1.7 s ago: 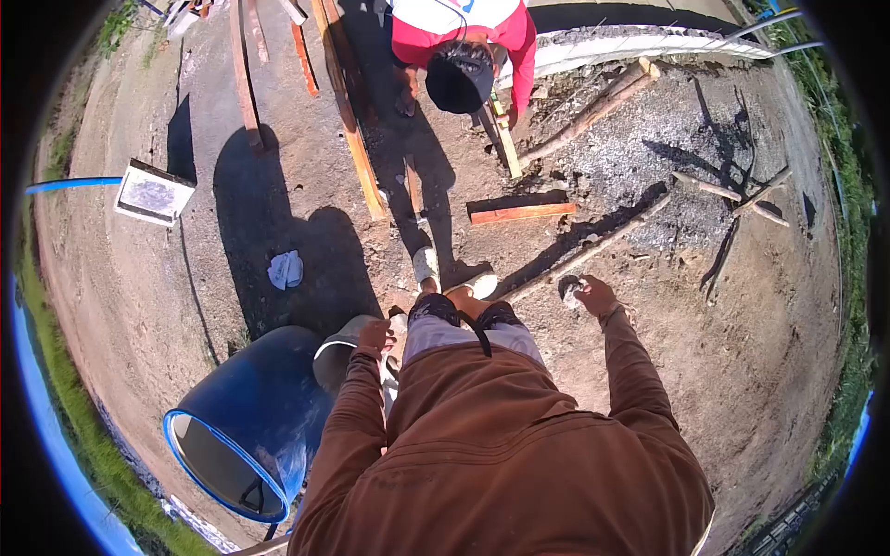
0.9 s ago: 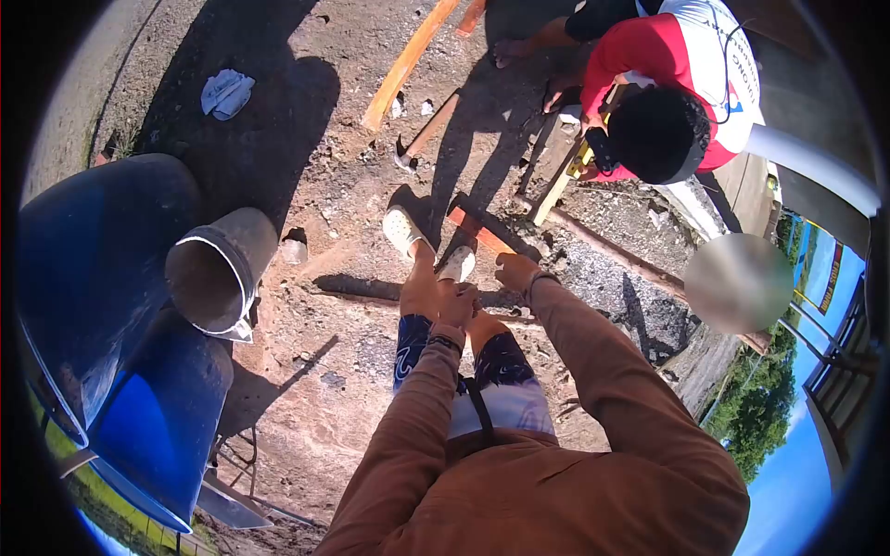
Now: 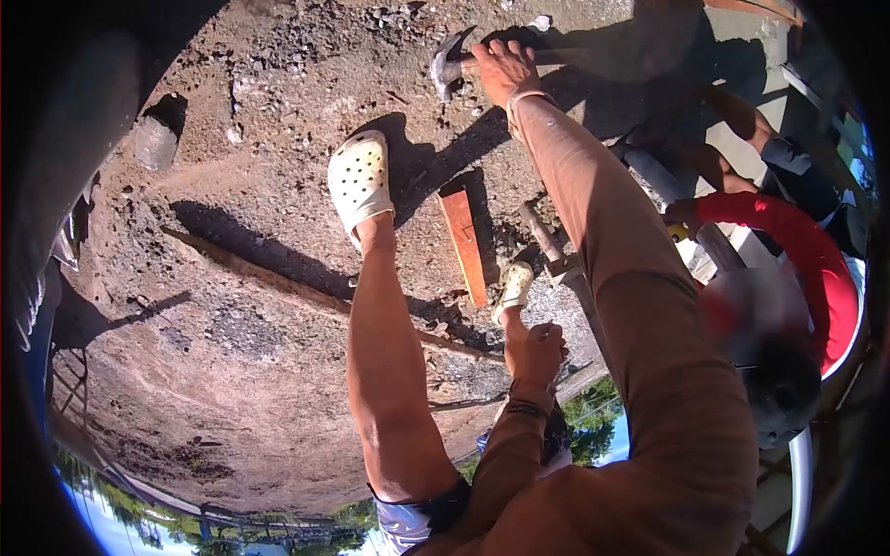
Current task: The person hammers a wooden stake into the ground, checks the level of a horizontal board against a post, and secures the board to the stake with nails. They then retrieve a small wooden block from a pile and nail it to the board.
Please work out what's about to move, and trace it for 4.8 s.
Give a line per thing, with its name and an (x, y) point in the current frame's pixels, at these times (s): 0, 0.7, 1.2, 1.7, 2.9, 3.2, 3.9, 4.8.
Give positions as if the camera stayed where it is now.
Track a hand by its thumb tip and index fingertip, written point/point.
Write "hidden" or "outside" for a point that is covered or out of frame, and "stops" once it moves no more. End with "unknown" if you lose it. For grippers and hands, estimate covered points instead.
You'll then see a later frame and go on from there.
claw hammer with wooden handle: (512, 60) (564, 311) (606, 287) (607, 304) (624, 299) (630, 304) (606, 318) (605, 317)
pale wooden board: (570, 265) (570, 265) (570, 265) (610, 272) (622, 263) (627, 260) (636, 252) (630, 253)
left hand: (553, 331)/(554, 332) (534, 316)/(539, 319) (539, 268)/(552, 268) (540, 261)/(561, 259) (556, 258)/(565, 263) (554, 258)/(565, 257) stops
right hand: (489, 64)/(478, 49) (539, 317)/(552, 281) (592, 295)/(607, 268) (594, 312)/(595, 294) (611, 296)/(615, 278) (623, 311)/(631, 280) (600, 324)/(611, 286) (599, 326)/(609, 288)

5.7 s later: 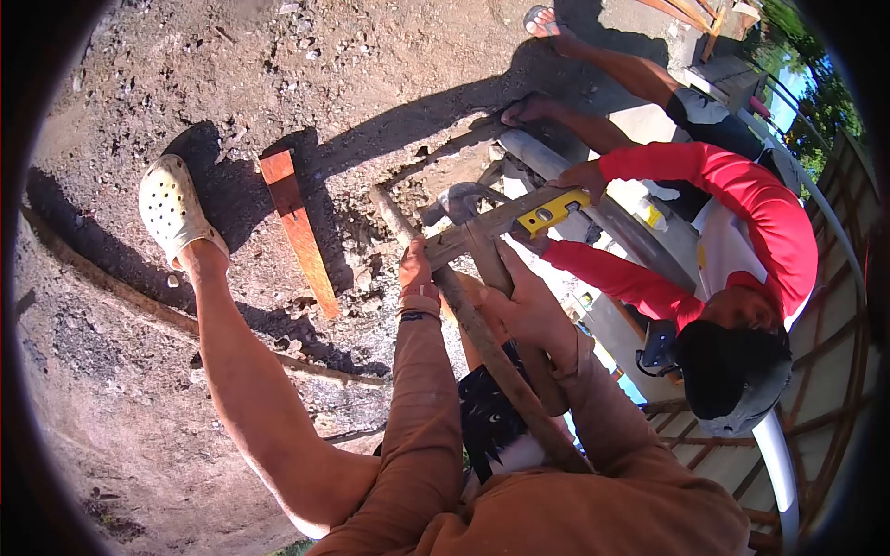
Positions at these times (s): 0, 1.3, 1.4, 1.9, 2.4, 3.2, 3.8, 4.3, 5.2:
claw hammer with wooden handle: (498, 282) (505, 274) (495, 286) (501, 274) (501, 269) (605, 209) (493, 289) (502, 286) (511, 273)
pale wooden board: (498, 221) hidden hidden (496, 220) (495, 221) (502, 218) (515, 213) (521, 215) (513, 212)
right hand: (488, 290)/(501, 239) (496, 278)/(504, 232) (483, 288)/(492, 242) (496, 274)/(507, 228) (496, 279)/(510, 234) (576, 228)/(598, 182) (488, 304)/(498, 261) (493, 293)/(500, 250) (509, 281)/(517, 246)

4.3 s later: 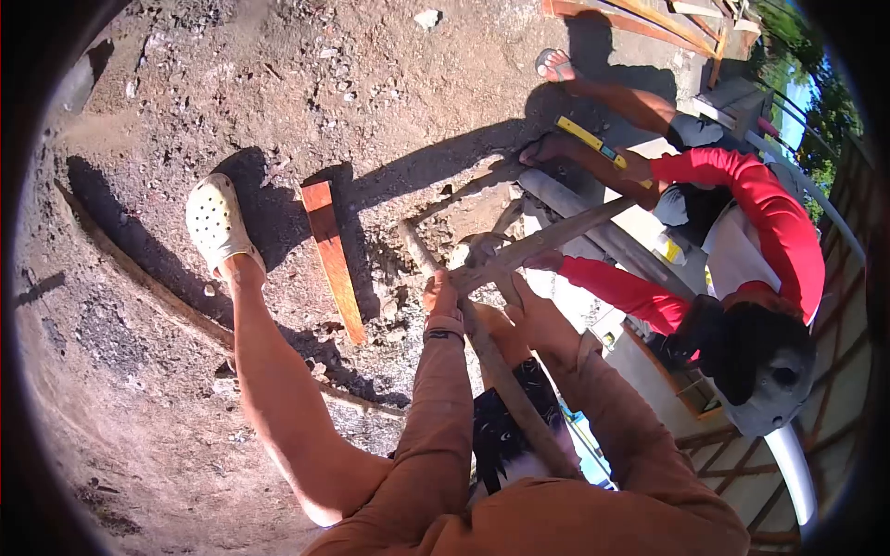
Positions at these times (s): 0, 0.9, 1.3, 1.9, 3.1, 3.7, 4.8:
claw hammer with wooden handle: (517, 303) (526, 291) (530, 291) (522, 300) (507, 298) (514, 292) (497, 302)
pale wooden board: (537, 243) (529, 240) (515, 238) (521, 243) (521, 242) (509, 246) (516, 239)
left hand: (437, 255)/(447, 260) (452, 264)/(442, 266) (443, 239)/(443, 250) (434, 259)/(434, 262) (440, 259)/(448, 262) (437, 261)/(446, 266) (423, 256)/(434, 251)
right hand: (509, 309)/(515, 271) (523, 298)/(531, 267) (525, 295)/(532, 267) (519, 313)/(520, 289) (504, 305)/(510, 271) (509, 299)/(518, 267) (491, 307)/(498, 271)

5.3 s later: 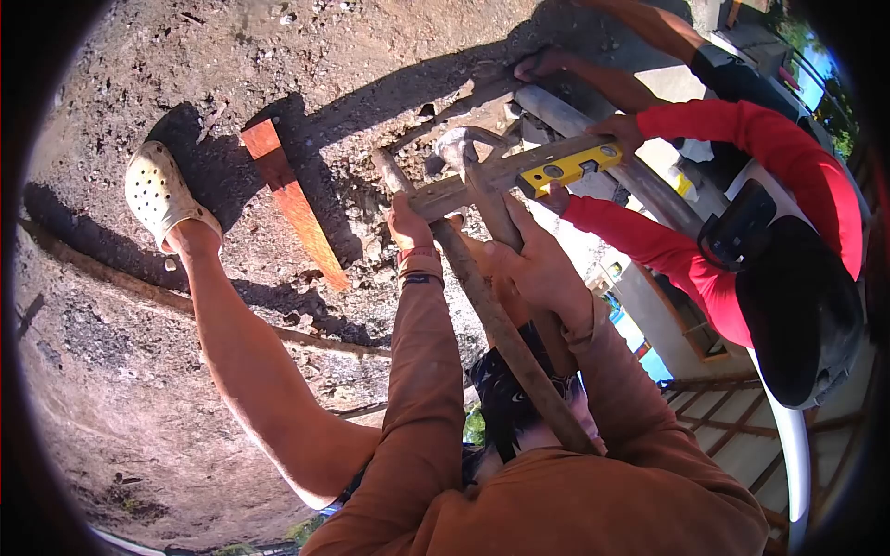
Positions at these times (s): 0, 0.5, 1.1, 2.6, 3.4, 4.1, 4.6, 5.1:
claw hammer with wooden handle: (501, 236) (501, 233) (506, 239) (529, 208) (474, 291) (468, 283) (475, 272) (500, 240)
left hand: (392, 193)/(414, 190) (395, 194)/(413, 190) (395, 194)/(414, 191) (397, 193)/(413, 194) (395, 207)/(411, 204) (403, 211)/(418, 208) (398, 191)/(410, 194) (394, 178)/(414, 175)
right hand: (494, 245)/(503, 194) (493, 246)/(505, 202) (499, 247)/(509, 201) (520, 226)/(534, 165) (465, 317)/(460, 251) (466, 310)/(464, 246) (477, 292)/(482, 224) (502, 270)/(514, 211)

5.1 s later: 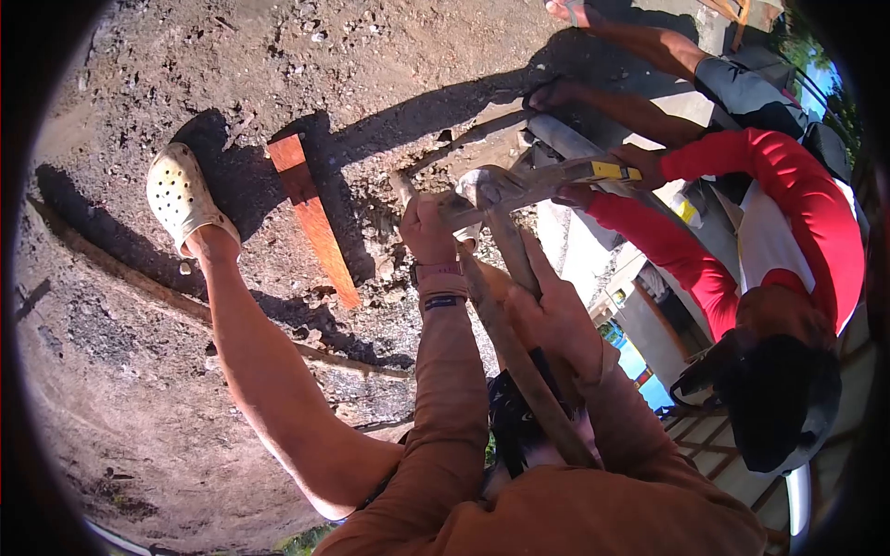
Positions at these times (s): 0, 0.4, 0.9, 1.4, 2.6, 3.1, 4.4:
claw hammer with wooden handle: (519, 264) (453, 151) (299, 16) hidden (267, 164) (191, 41) hidden
pale wooden board: (526, 189) (458, 176) (337, 72) (247, 107) (83, 196) (102, 191) (101, 200)
left hand: (417, 201)/(435, 199) (298, 179)/(331, 186) (337, 124)/(388, 73) (153, 165)/(199, 96) (74, 169)/(101, 202) (109, 129)/(114, 159) (105, 129)/(115, 151)
right hand: (520, 292)/(532, 238) (453, 199)/(469, 156) (293, 67)/outside unknown

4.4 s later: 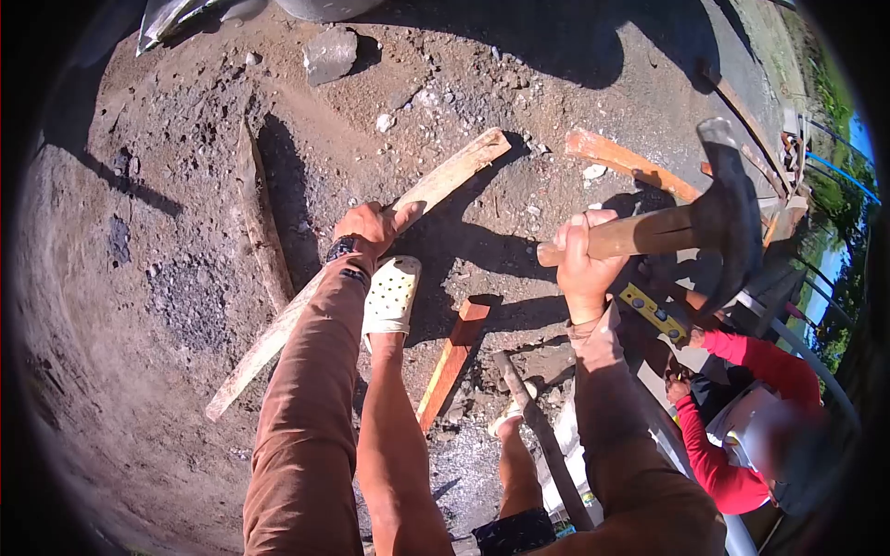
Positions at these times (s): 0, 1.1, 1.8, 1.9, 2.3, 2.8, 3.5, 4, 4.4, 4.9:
claw hammer with wooden handle: (654, 234) (608, 390) (597, 411) (570, 412) (493, 370) (556, 370) (581, 367) (581, 351) (538, 281) (529, 270)
pale wooden board: (355, 243) (404, 251) outside (574, 543) (535, 429) (550, 417) (583, 423) (573, 401) (556, 389) (585, 397)
left hand: (419, 210)/(383, 217) (391, 296)/(374, 235) unknown
right hand: (575, 216)/(573, 227) (606, 429)/(606, 428) (639, 485)/(640, 458) (628, 495)/(637, 462) (559, 444)/(575, 421) (595, 425)/(600, 394) (607, 402)/(608, 393) (597, 389)/(603, 380) (552, 324)/(571, 309) (554, 395)/(549, 389)

